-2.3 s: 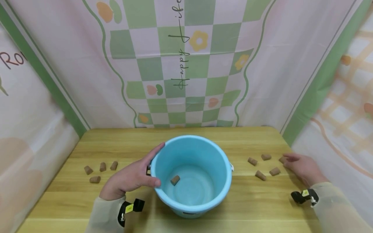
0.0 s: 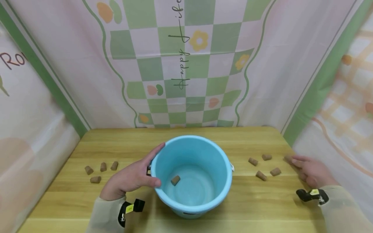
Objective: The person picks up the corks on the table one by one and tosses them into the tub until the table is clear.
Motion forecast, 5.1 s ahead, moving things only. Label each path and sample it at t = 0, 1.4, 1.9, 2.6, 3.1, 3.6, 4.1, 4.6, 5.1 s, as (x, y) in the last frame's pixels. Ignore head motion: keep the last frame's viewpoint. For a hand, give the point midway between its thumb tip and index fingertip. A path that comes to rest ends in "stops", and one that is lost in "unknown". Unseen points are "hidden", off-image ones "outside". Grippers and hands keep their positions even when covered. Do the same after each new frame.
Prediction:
small brown cork: (288, 159) (282, 151) (277, 145) (268, 141) (258, 137) (248, 136) (237, 137) (230, 138) (224, 139)
right hand: (297, 158) (290, 151) (285, 146) (277, 141) (267, 136) (257, 135) (246, 136) (239, 138) (234, 138)

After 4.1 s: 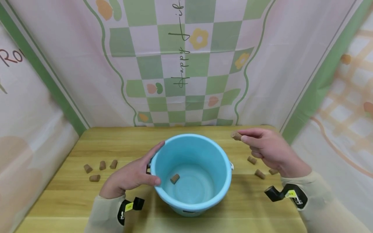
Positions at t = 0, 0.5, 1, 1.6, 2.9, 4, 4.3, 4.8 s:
small brown cork: (237, 136) (230, 137) (224, 138) (216, 139) (210, 141) (196, 202) stops
right hand: (246, 135) (239, 136) (233, 137) (226, 139) (220, 141) (224, 138) (228, 136) (242, 131)

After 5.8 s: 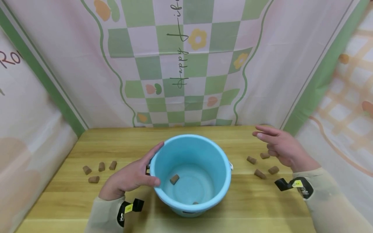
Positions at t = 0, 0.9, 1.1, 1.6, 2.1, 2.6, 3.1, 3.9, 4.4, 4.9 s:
right hand: (264, 131) (273, 136) (275, 138) (281, 145) (279, 149) (278, 152) stops

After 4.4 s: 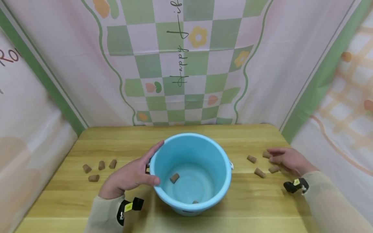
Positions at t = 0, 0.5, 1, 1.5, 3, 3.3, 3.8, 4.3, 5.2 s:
small brown cork: (267, 155) (267, 154) (268, 153) (268, 153) (270, 152) (275, 146) (267, 133) (257, 127) (241, 126)
right hand: (276, 155) (276, 153) (277, 153) (277, 152) (278, 152) (283, 147) (276, 132) (267, 125) (251, 124)

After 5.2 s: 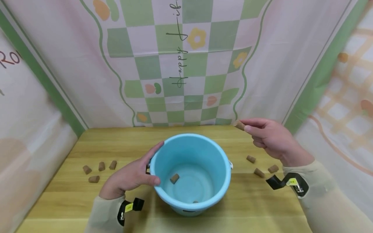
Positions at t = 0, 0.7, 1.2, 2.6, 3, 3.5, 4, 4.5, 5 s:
small brown cork: (240, 126) (232, 131) (228, 136) (226, 148) (225, 151) (223, 154) (194, 195) stops
right hand: (250, 124) (242, 130) (238, 135) (238, 146) (236, 149) (233, 152) (233, 156) (235, 154) (238, 152)

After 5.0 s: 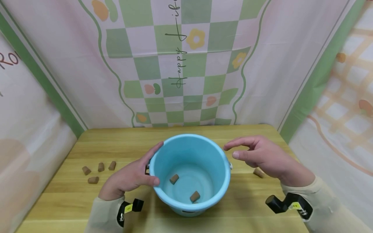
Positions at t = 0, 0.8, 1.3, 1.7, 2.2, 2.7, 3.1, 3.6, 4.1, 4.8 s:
right hand: (238, 152) (244, 144) (252, 140) (258, 139) (264, 139) (268, 140) (271, 141) (274, 144) (277, 147) (277, 155)

